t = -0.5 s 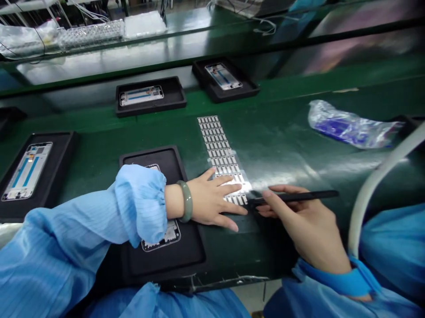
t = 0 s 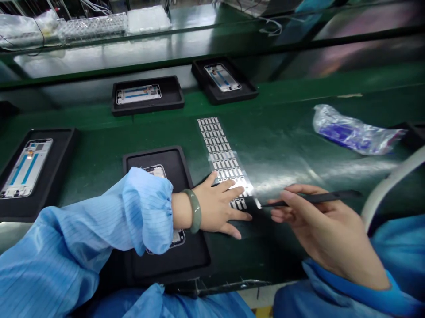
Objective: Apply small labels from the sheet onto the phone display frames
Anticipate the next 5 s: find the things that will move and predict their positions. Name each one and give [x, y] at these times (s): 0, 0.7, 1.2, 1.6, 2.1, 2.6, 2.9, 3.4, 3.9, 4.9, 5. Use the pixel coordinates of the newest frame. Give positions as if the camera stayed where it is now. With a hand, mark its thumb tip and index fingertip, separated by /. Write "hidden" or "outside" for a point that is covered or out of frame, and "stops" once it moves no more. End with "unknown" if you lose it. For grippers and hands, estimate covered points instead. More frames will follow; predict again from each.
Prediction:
black tweezers: [311, 199] [183, 160] [179, 157] [177, 157] [178, 158] [176, 161] [172, 144] [170, 148] stops
clear sheet of small labels: [224, 163] [215, 149] stops
small white label: [258, 203] [151, 168] [151, 169] [150, 169] [150, 169] [146, 168] hidden hidden hidden hidden hidden
left hand: [242, 236]/[252, 215] [148, 193]/[144, 182] [152, 189]/[150, 179] [152, 188]/[150, 179] [150, 186]/[152, 176] [151, 184]/[152, 171] stops
right hand: [278, 192]/[284, 189] [163, 158]/[173, 160] [160, 159]/[167, 162] [158, 159]/[165, 163] [157, 161]/[165, 164] [156, 164]/[160, 162] [155, 151]/[161, 148] [152, 156]/[157, 154] [151, 158]/[156, 155] stops

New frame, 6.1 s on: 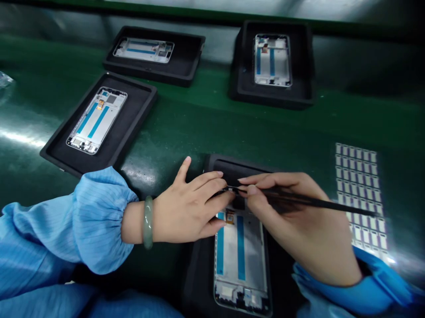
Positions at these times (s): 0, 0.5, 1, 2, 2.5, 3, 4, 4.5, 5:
black tweezers: [302, 200] [298, 189] [292, 187] [302, 192] [297, 187] [308, 194] outside hidden hidden
black tray with phone frame: [244, 246] [244, 246] [244, 246] [244, 246] [244, 246] [244, 246] [334, 119] hidden hidden
black tray with phone frame: [274, 64] [274, 64] [274, 64] [274, 64] [274, 64] [274, 64] [274, 64] [202, 39] [201, 140]
left hand: [228, 219]/[233, 195] [229, 218]/[233, 195] [228, 219]/[232, 195] [230, 219]/[235, 196] [229, 221]/[234, 197] [229, 222]/[233, 199] [197, 114]/[196, 87] [201, 71]/[203, 73] [203, 190]/[198, 190]
right hand: [247, 189]/[255, 186] [245, 184]/[253, 182] [241, 183]/[245, 179] [245, 185]/[254, 182] [245, 183]/[250, 181] [248, 187]/[253, 183] outside outside unknown

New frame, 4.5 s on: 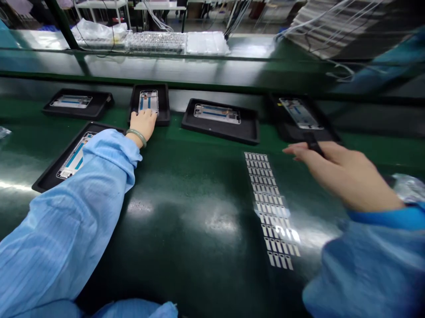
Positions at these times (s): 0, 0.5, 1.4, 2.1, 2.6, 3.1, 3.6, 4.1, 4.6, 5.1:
black tweezers: [313, 147] [368, 240] [235, 187] [393, 298] outside outside [381, 307] [394, 299] [271, 212] [241, 207]
black tray with phone frame: [149, 103] [159, 157] [210, 236] stops
clear sheet of small labels: [270, 208] [270, 208] [270, 208] [280, 208] [282, 217] [266, 211] [263, 209] [261, 208] [252, 192] [252, 192]
small white label: hidden hidden hidden hidden hidden hidden [295, 274] [314, 275] [226, 200] [197, 194]
left hand: [153, 119]/[155, 119] [169, 193]/[166, 195] [221, 303]/[221, 265] [278, 307]/[281, 264] outside/[294, 287] outside/[293, 286] outside/[298, 290] outside/[302, 292] [190, 215]/[189, 198] [189, 212]/[191, 202]
right hand: [297, 145]/[288, 153] [348, 222]/[329, 225] [208, 187]/[208, 183] [361, 266]/[364, 279] [356, 311]/[330, 299] outside [329, 273]/[338, 281] [353, 270]/[347, 270] [252, 199]/[253, 205] [214, 192]/[224, 202]

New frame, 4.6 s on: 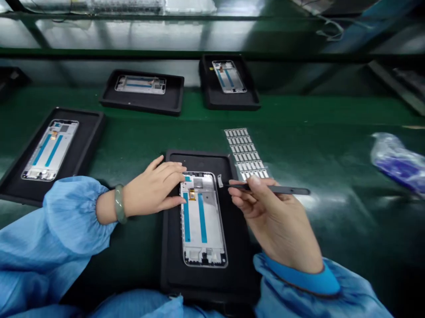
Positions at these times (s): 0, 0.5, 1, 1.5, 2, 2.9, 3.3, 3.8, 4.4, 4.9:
black tweezers: [269, 188] [237, 186] [234, 191] [234, 193] [235, 194] [228, 168] stops
small white label: [220, 181] [190, 178] [188, 178] [187, 178] [188, 178] hidden hidden hidden hidden hidden
left hand: [184, 199]/[183, 181] [183, 197]/[184, 186] [185, 196]/[184, 187] [183, 193]/[184, 186] [184, 192]/[190, 183] stops
right hand: [249, 177]/[249, 183] [208, 174]/[219, 182] [204, 176]/[213, 185] [202, 178]/[211, 187] [203, 180]/[210, 184] [199, 167]/[208, 166] stops

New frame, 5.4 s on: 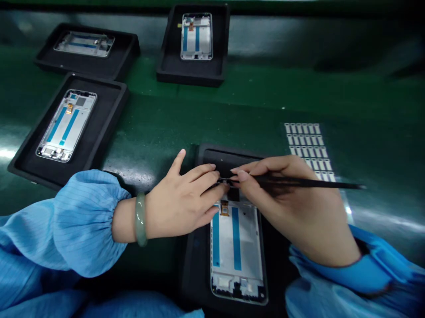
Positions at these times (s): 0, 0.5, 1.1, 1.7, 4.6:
black tweezers: [296, 182] [284, 188] [298, 183] [293, 157] outside
black tray with phone frame: [238, 236] [238, 236] [238, 236] [241, 240] [305, 12]
black tray with phone frame: [196, 42] [196, 42] [196, 42] [196, 42] [257, 261]
left hand: [220, 203]/[229, 187] [220, 203]/[227, 186] [221, 209]/[227, 188] [221, 209]/[227, 183] [294, 315]/[290, 285]
right hand: [237, 175]/[247, 172] [235, 178]/[243, 174] [242, 173]/[253, 171] [274, 158]/[272, 150] [394, 286]/[402, 286]

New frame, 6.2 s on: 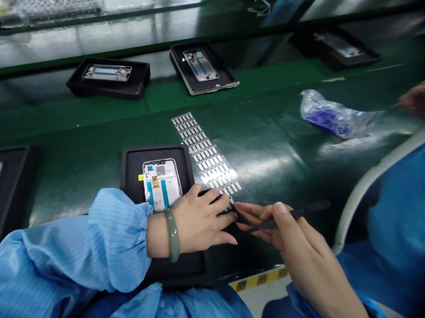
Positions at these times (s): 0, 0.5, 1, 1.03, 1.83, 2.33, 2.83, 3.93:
black tweezers: [287, 217] [282, 220] [288, 220] [289, 219] [281, 216] [284, 201] [284, 196] [215, 179]
clear sheet of small labels: [207, 159] [207, 159] [206, 159] [206, 159] [205, 158] [204, 158] [208, 161] [178, 155]
small white label: hidden hidden hidden hidden hidden [232, 202] [236, 204] [167, 182]
left hand: [239, 242]/[234, 214] [240, 241]/[234, 213] [240, 243]/[236, 216] [240, 243]/[236, 217] [242, 244]/[235, 216] [242, 244]/[237, 216] [239, 243]/[234, 217] [164, 190]/[161, 195]
right hand: [269, 203]/[254, 215] [264, 205]/[243, 207] unknown

